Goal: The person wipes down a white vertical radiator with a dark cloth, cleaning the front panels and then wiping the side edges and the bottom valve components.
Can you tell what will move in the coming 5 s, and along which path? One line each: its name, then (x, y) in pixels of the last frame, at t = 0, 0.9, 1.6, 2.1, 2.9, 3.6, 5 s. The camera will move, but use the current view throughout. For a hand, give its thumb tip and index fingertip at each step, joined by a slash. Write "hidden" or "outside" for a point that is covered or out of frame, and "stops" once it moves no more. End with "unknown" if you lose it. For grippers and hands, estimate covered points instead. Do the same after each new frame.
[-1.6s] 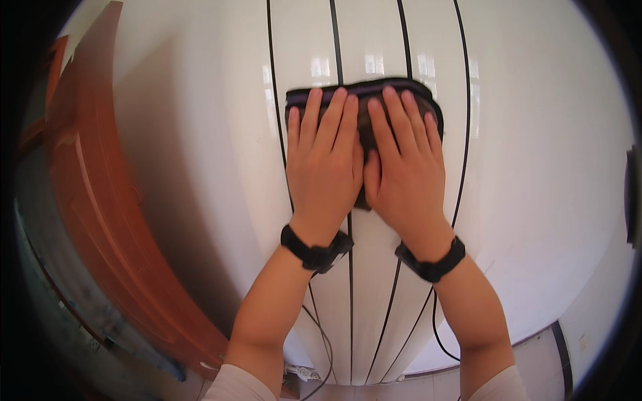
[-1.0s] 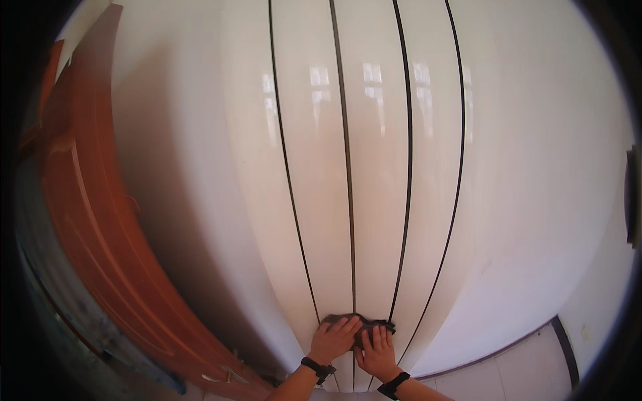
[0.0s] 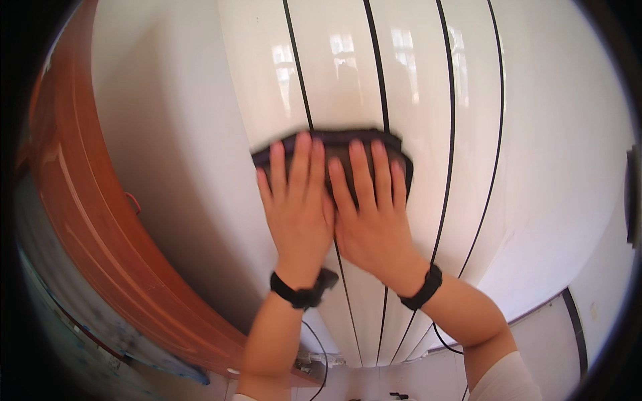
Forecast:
dark brown cleaning cloth: (332, 168) (354, 279) (484, 200) (409, 312) (400, 120) (417, 323) (409, 148)
left hand: (319, 189)/(316, 151) (351, 289)/(348, 272) unknown
right hand: (338, 209)/(338, 170) (348, 299)/(355, 279) (499, 125)/(523, 76) (411, 327)/(411, 312) (418, 149)/(418, 86) (418, 335)/(422, 321) (437, 73)/(453, 10)

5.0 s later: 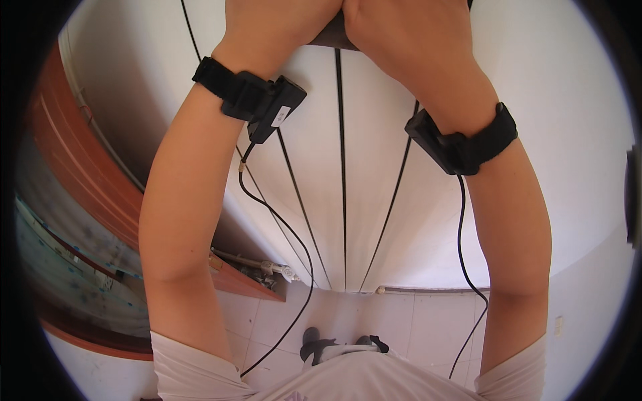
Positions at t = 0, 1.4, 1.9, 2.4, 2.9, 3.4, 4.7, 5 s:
dark brown cleaning cloth: (335, 33) (243, 126) (287, 176) (308, 233) (319, 259) (287, 228) (311, 275) (317, 292)
left hand: outside (230, 114)/(224, 71) (280, 186)/(278, 165) (304, 238)/(302, 226) (317, 269)/(316, 251) (294, 238)/(285, 222) (313, 280)/(315, 275) (308, 289)/(308, 280)
right hand: outside (246, 119)/(245, 76) (283, 199)/(281, 172) (309, 248)/(303, 231) (320, 276)/(322, 259) (289, 251)/(289, 230) (316, 295)/(317, 279) (323, 304)/(328, 282)

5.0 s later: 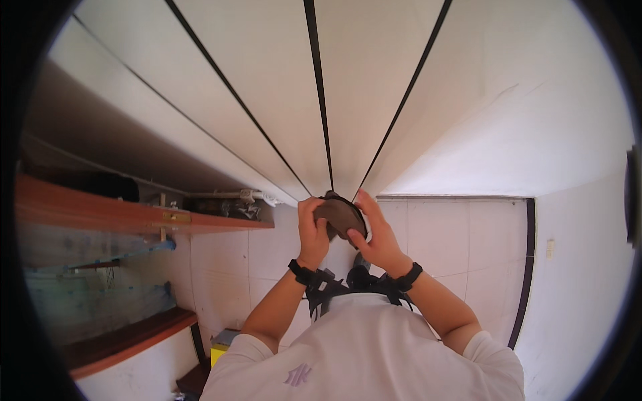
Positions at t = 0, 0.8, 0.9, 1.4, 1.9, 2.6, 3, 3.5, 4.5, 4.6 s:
dark brown cleaning cloth: (339, 215) (295, 243) (291, 244) (308, 223) (313, 212) (343, 229) (346, 242) (343, 238) (331, 245) (343, 246)
left hand: (324, 212)/(323, 200) (255, 229)/(278, 197) (258, 235)/(278, 207) (266, 227)/(287, 207) (294, 224)/(297, 212) (322, 224)/(315, 217) (345, 236)/(332, 226) (338, 217)/(336, 222) (306, 238)/(306, 235) (320, 246)/(319, 240)
right hand: (352, 230)/(354, 198) (322, 235)/(318, 235) (322, 232)/(323, 234) (328, 189)/(332, 183) (319, 183)/(324, 180) (379, 215)/(375, 218) (370, 236)/(355, 231) (364, 246)/(361, 227) (360, 234)/(358, 227) (376, 229)/(372, 221)

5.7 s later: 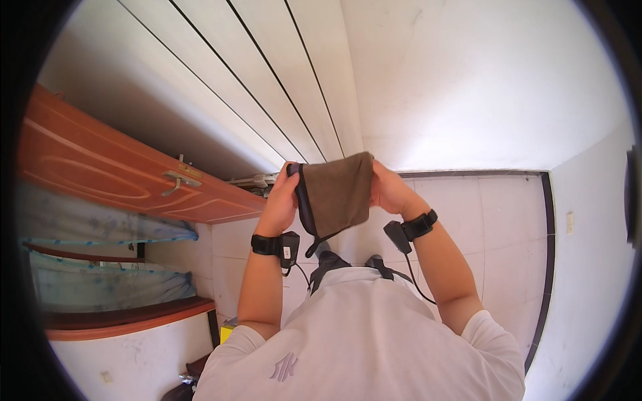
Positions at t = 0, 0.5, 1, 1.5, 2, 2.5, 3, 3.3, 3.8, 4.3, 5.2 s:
dark brown cleaning cloth: (333, 195) (299, 167) (275, 159) (252, 78) (296, 120) (314, 132) (328, 141) (323, 62) (347, 100) (351, 131) (368, 126)
left hand: (298, 174)/(304, 168) (282, 194)/(253, 149) (249, 153)/(254, 138) (238, 87)/(245, 76) (287, 132)/(292, 119) (265, 71)/(272, 51) (320, 148)/(329, 139) (311, 77)/(317, 60) (342, 117)/(350, 101) (337, 143)/(350, 132) (364, 140)/(375, 127)
right hand: (370, 158)/(348, 167) (330, 186)/(322, 165) (311, 148)/(310, 135) (274, 88)/(261, 76) (312, 131)/(303, 122) (312, 63)/(291, 51) (334, 154)/(335, 142) (348, 71)/(335, 56) (365, 116)/(359, 104) (350, 143)/(357, 130) (380, 137)/(381, 124)

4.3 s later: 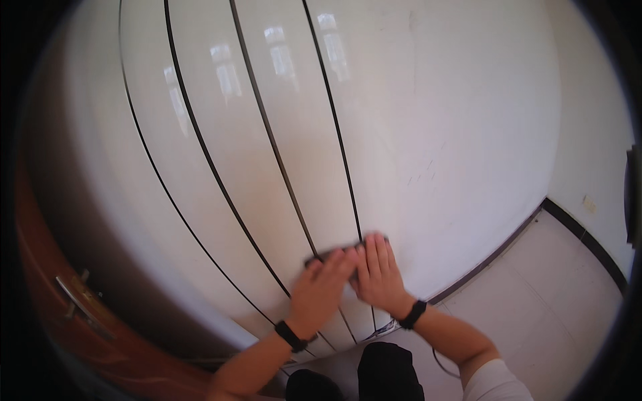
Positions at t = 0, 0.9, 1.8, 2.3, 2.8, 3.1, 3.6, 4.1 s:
dark brown cleaning cloth: (347, 253) (374, 228) (170, 115) (207, 266) (278, 327) (195, 256) (200, 140) (284, 301)
left hand: (331, 279)/(346, 254) (375, 253)/(387, 223) (147, 121)/(162, 70) (208, 291)/(199, 257) (283, 341)/(274, 326) (204, 281)/(191, 256) (185, 179)/(187, 120) (280, 318)/(274, 294)
right hand: (351, 274)/(356, 247) (395, 242)/(392, 215) (190, 116)/(174, 71) (232, 276)/(200, 256) (294, 335)/(276, 327) (224, 271)/(194, 260) (238, 150)/(208, 122) (310, 308)/(292, 294)

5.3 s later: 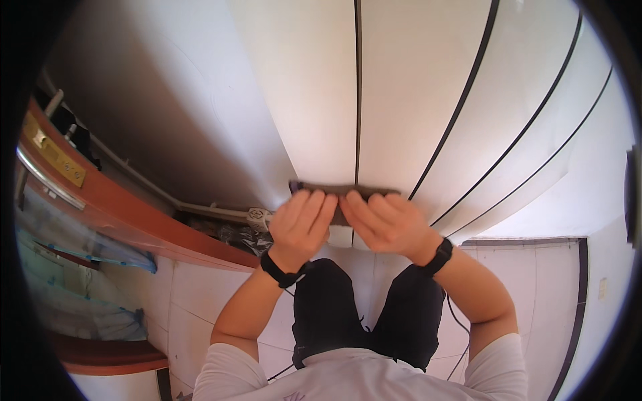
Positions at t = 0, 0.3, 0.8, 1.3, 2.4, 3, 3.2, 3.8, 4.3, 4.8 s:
dark brown cleaning cloth: (342, 200) (361, 234) (459, 49) (386, 225) (524, 73) (417, 226) (454, 196) (518, 159) (460, 222) hidden
left hand: (322, 208)/(329, 194) (352, 243)/(358, 230) (374, 49)/(435, 17) (374, 229)/(382, 221) (493, 42)/(535, 16) (400, 229)/(414, 220) (428, 193)/(448, 183) (495, 158)/(518, 146) (444, 222)/(460, 210) unknown
right hand: (365, 211)/(352, 196) (376, 244)/(367, 234) (493, 46)/(492, 6) (403, 232)/(398, 221) (525, 60)/(552, 34) (429, 237)/(426, 224) (472, 216)/(473, 202) (528, 173)/(535, 153) (468, 238)/(470, 220) unknown

